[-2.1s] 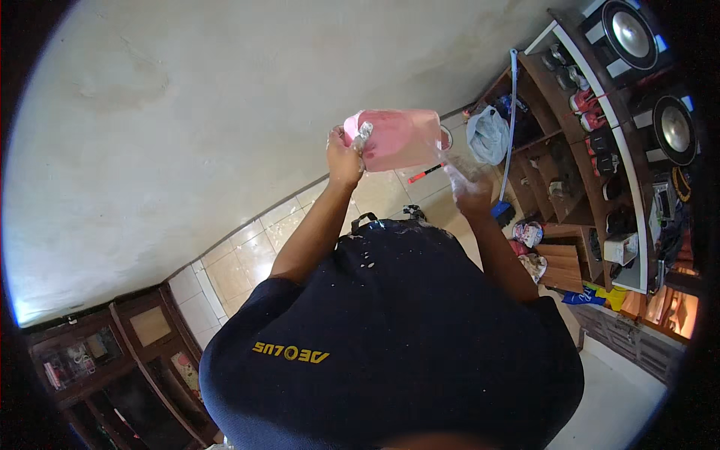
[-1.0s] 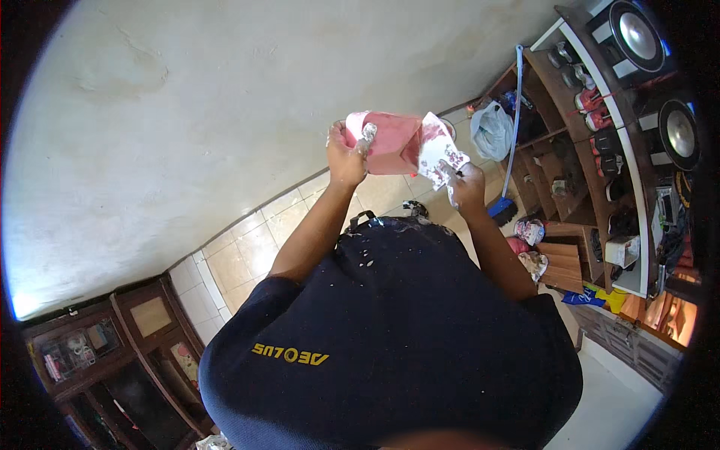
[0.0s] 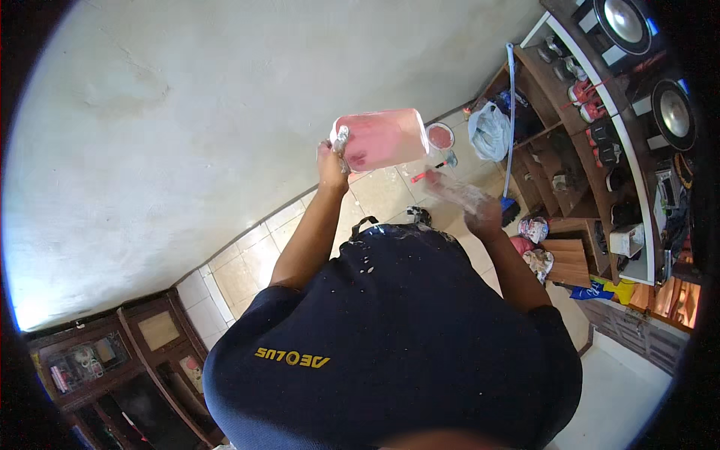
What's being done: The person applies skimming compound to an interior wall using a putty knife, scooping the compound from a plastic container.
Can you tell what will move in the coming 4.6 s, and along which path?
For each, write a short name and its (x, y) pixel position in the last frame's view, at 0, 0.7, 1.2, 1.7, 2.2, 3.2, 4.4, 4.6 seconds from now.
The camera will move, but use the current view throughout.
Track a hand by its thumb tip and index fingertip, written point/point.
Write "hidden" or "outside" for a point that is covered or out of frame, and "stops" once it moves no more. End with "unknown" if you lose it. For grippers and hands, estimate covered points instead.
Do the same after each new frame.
pink plastic container: (380, 138) (386, 149) (391, 146) (398, 150) (401, 157) (397, 164) stops
plaster-covered putty knife: (452, 189) (439, 150) (423, 189) (429, 150) (406, 145) (404, 172) (398, 170) (396, 179)
left hand: (341, 133)/(344, 136) (363, 138)/(350, 133) (345, 137)/(355, 140) (363, 136)/(357, 132) (360, 136)/(362, 131) (358, 134)/(368, 129) (369, 127)/(381, 123) (368, 128)/(378, 120)
right hand: (460, 201)/(456, 188) (442, 162)/(442, 158) (440, 205)/(435, 191) (449, 164)/(447, 153) (422, 159)/(422, 150) (425, 172)/(421, 163) (426, 184)/(422, 172) (426, 185)/(423, 176)

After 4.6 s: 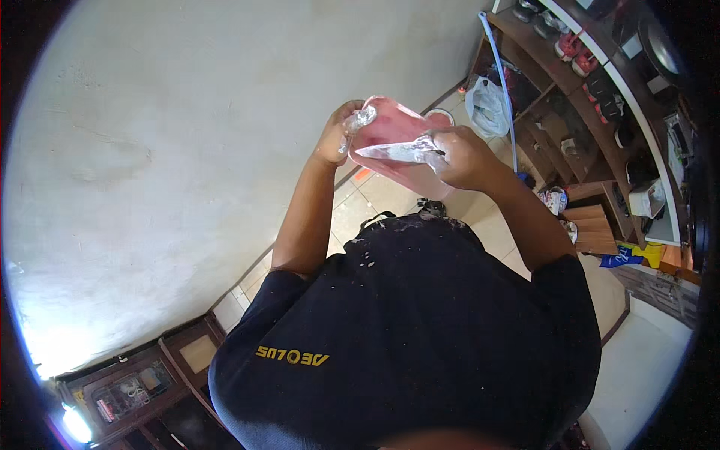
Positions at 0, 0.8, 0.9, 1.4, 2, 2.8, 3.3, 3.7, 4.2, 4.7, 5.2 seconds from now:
pink plastic container: (402, 145) (400, 146) (401, 150) (402, 150) (403, 147) (402, 145) (401, 149) (399, 148) (393, 143) (397, 127) (394, 127)
plaster-covered putty knife: (399, 152) (400, 142) (385, 140) (397, 152) (391, 143) (399, 151) (388, 139) (387, 143) (398, 150) (428, 125) (432, 132)
left hand: (366, 111)/(375, 105) (363, 102)/(377, 101) (366, 102)/(382, 102) (366, 100)/(378, 94) (368, 101)/(377, 92) (371, 106)/(381, 91) (378, 108)/(383, 91) (372, 107)/(379, 94) (361, 106)/(369, 95) (357, 106)/(353, 102) (359, 115)/(349, 115)
right hand: (428, 153)/(425, 145) (423, 146)/(417, 132) (412, 147)/(401, 134) (424, 150)/(413, 143) (419, 145)/(410, 139) (424, 149)/(416, 141) (417, 148)/(409, 138) (414, 149)/(409, 141) (424, 150)/(412, 136) (442, 141)/(446, 135) (446, 148)/(447, 141)

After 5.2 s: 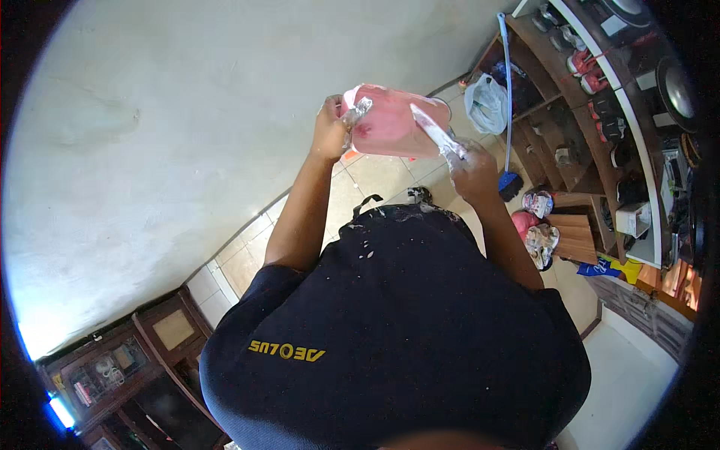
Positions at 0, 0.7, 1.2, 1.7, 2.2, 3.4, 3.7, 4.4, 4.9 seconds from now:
pink plastic container: (396, 121) (408, 124) (400, 122) (383, 134) (372, 134) (370, 123) (359, 140) stops
plaster-covered putty knife: (436, 134) (437, 147) (444, 130) (426, 122) (413, 126) (425, 102) (420, 80) (401, 68) (406, 70)
left hand: (361, 105)/(348, 103) (381, 103)/(368, 107) (375, 113)/(356, 118) (352, 129)/(348, 135) (343, 134)/(338, 135) (341, 119)/(336, 120) (331, 137)/(324, 136) (332, 143)/(329, 136) (334, 142)/(331, 135)
right hand: (450, 154)/(451, 146) (452, 158)/(451, 152) (464, 139)/(451, 136) (449, 134)/(429, 138) (443, 126)/(419, 129) (433, 104)/(428, 100) (426, 81)/(425, 81) (408, 69)/(407, 70) (410, 68)/(410, 69)

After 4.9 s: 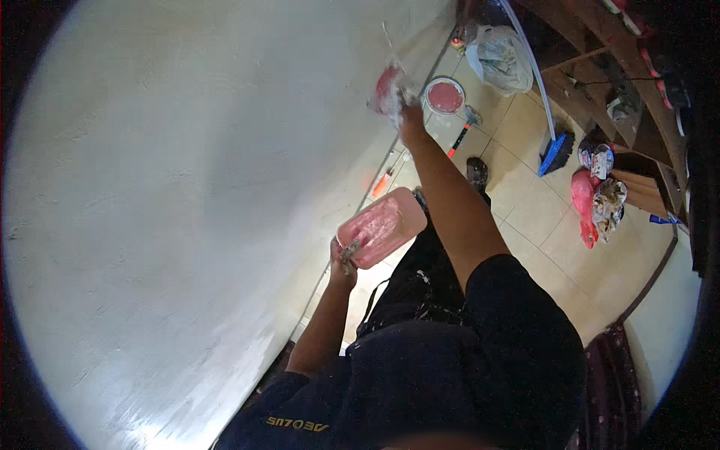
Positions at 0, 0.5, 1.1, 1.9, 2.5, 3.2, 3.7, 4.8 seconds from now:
plaster-covered putty knife: (390, 91) (395, 92) (414, 82) (396, 60) (412, 52) (381, 117) (387, 117) (384, 89)
right hand: (392, 88)/(394, 85) (395, 85)/(401, 78) (420, 77)/(412, 79) (397, 63)/(394, 69) (418, 56)/(419, 52) (377, 118)/(383, 113) (382, 122)/(385, 112) (385, 98)/(382, 90)

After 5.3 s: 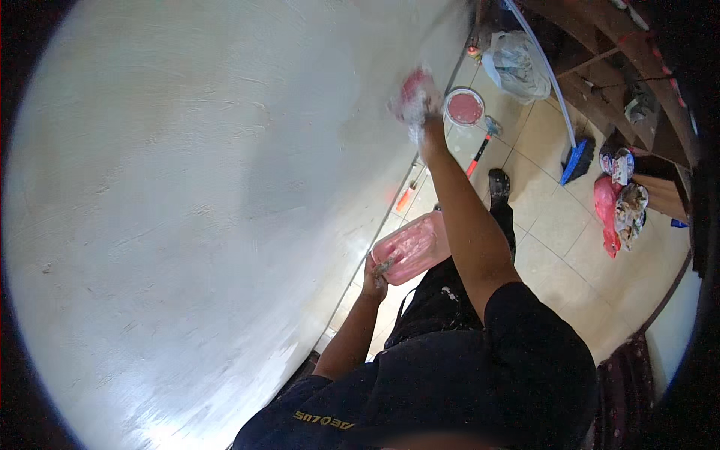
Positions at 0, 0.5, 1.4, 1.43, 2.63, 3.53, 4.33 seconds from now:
pink plastic container: (414, 246) (421, 239) (509, 342) (513, 346) (512, 319) (507, 377) (458, 317)
plaster-covered putty knife: (415, 97) (470, 156) (522, 350) (523, 353) (533, 318) (558, 351) (503, 313)
left hand: (383, 259)/(383, 243) (387, 249)/(384, 234) (465, 342)/(474, 296) (470, 347)/(480, 303) (471, 317)/(469, 302) (462, 393)/(444, 359) (419, 334)/(395, 303)
right hand: (414, 107)/(414, 100) (478, 167)/(472, 161) (541, 361)/(545, 342) (541, 365)/(546, 346) (546, 321)/(536, 298) (573, 358)/(567, 356) (521, 319)/(513, 301)

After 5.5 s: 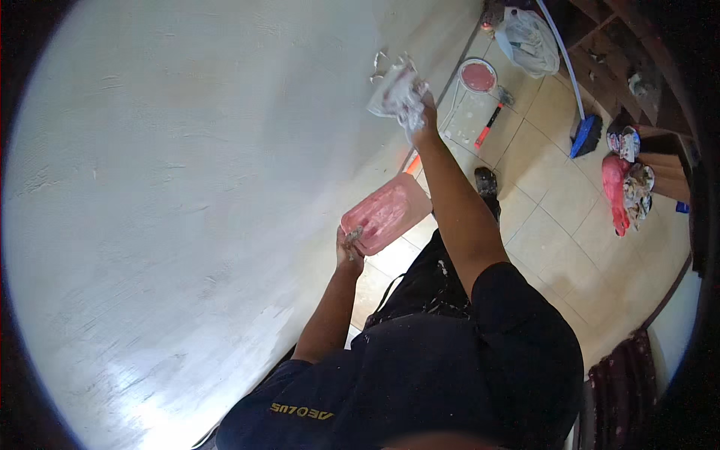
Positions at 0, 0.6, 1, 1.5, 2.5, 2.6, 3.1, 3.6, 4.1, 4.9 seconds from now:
plaster-covered putty knife: (397, 91) (378, 67) (389, 86) (383, 87) (399, 102) (404, 96) (400, 101) (401, 88) (368, 67) (364, 78)
left hand: (358, 229)/(351, 213) (357, 224)/(355, 208) (358, 220)/(356, 205) (355, 217)/(357, 203) stops
right hand: (408, 88)/(407, 86) (394, 74)/(391, 72) (402, 85)/(398, 86) (398, 91)/(398, 85) (406, 89)/(407, 86) (412, 87)/(410, 85) (411, 90)/(409, 87) (416, 105)/(416, 95) (358, 94)/(359, 86) (382, 78)/(376, 75)

